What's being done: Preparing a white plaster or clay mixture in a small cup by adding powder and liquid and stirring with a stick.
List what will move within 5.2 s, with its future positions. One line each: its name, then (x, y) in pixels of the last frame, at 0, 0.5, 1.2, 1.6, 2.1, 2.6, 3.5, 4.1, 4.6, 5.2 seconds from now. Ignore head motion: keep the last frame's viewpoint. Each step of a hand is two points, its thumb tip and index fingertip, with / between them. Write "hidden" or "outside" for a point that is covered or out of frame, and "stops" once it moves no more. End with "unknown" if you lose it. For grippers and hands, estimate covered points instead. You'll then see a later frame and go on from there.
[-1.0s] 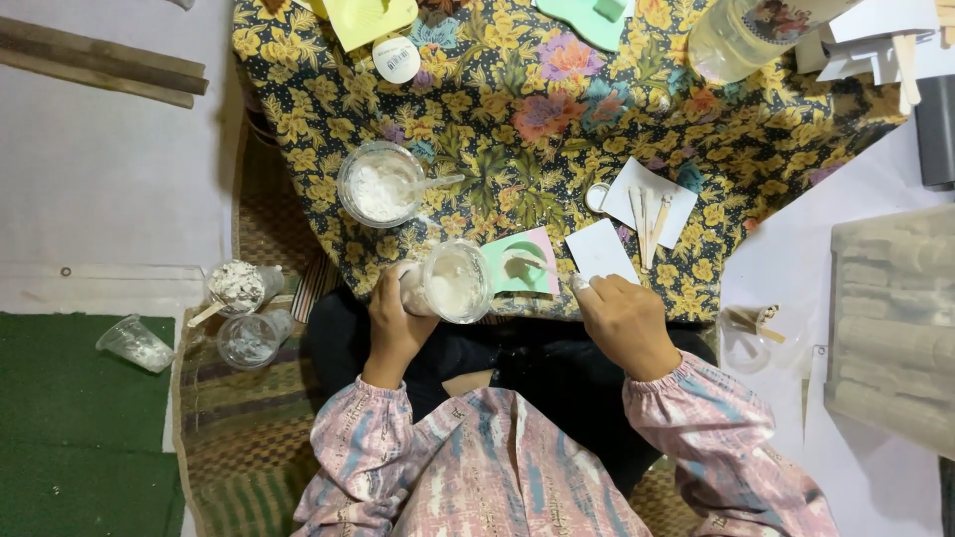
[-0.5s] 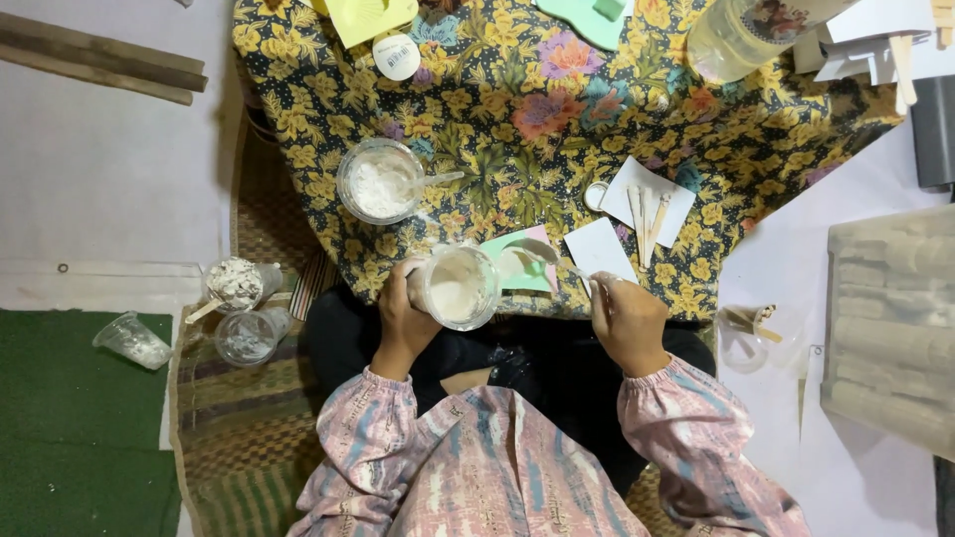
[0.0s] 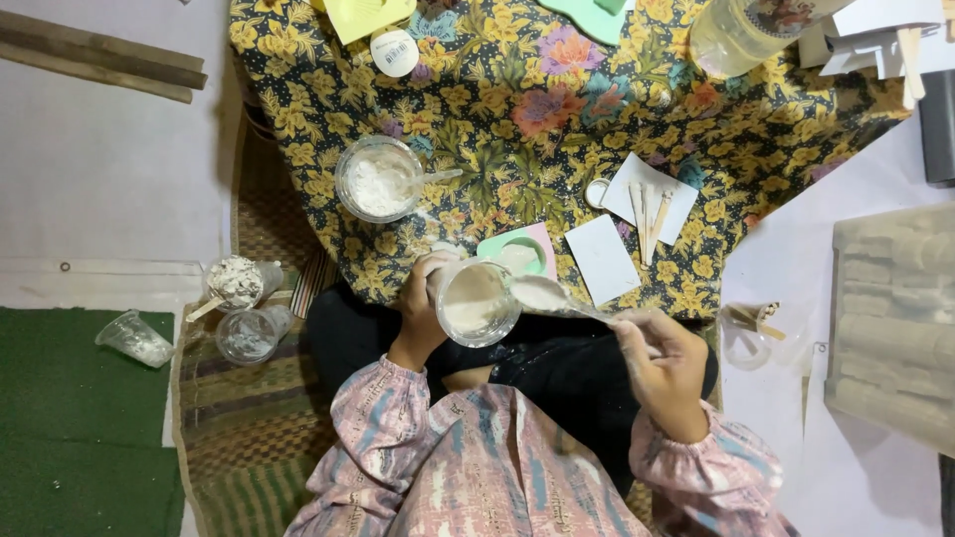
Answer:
clear plastic cup of white plaster mixture: (472, 300) (490, 325) (500, 320) (500, 305) (485, 290) (467, 278) (451, 277) (454, 289) (462, 296) (495, 324)
clear plastic spoon coated in plaster: (573, 306) (508, 330) (523, 328) (525, 311) (523, 294) (540, 271) (553, 262) (562, 265) (589, 277) (501, 329)
left hand: (468, 274)/(452, 262) (497, 304)/(475, 278) (497, 297)/(485, 273) (477, 283)/(478, 267) (471, 285)/(454, 261) (456, 287)/(431, 258) (452, 292)/(417, 262) (460, 292)/(424, 267) (439, 279)/(438, 266) (501, 301)/(480, 275)
right hand: (621, 324)/(616, 323) (508, 364)/(520, 369) (546, 319)/(556, 348) (537, 313)/(527, 315) (556, 294)/(549, 296) (579, 271)/(570, 274) (577, 276)/(594, 301) (594, 279)/(597, 282) (626, 293)/(617, 298) (516, 346)/(525, 357)

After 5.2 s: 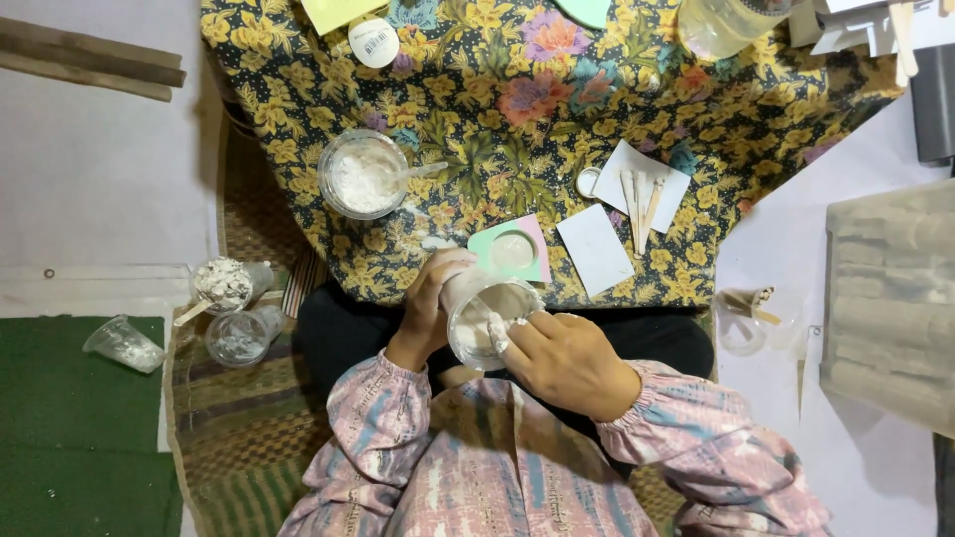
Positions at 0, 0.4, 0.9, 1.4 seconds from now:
clear plastic cup of white plaster mixture: (486, 315) (494, 317) (493, 312) (486, 284)
clear plastic spoon coated in plaster: (491, 319) (499, 317) (513, 319) (518, 285)
left hand: (492, 291)/(469, 265) (495, 293)/(474, 266) (491, 288)/(477, 263) (462, 266)/(461, 248)
right hand: (506, 337)/(516, 347) (518, 332)/(530, 345) (538, 321)/(543, 347) (533, 290)/(524, 297)

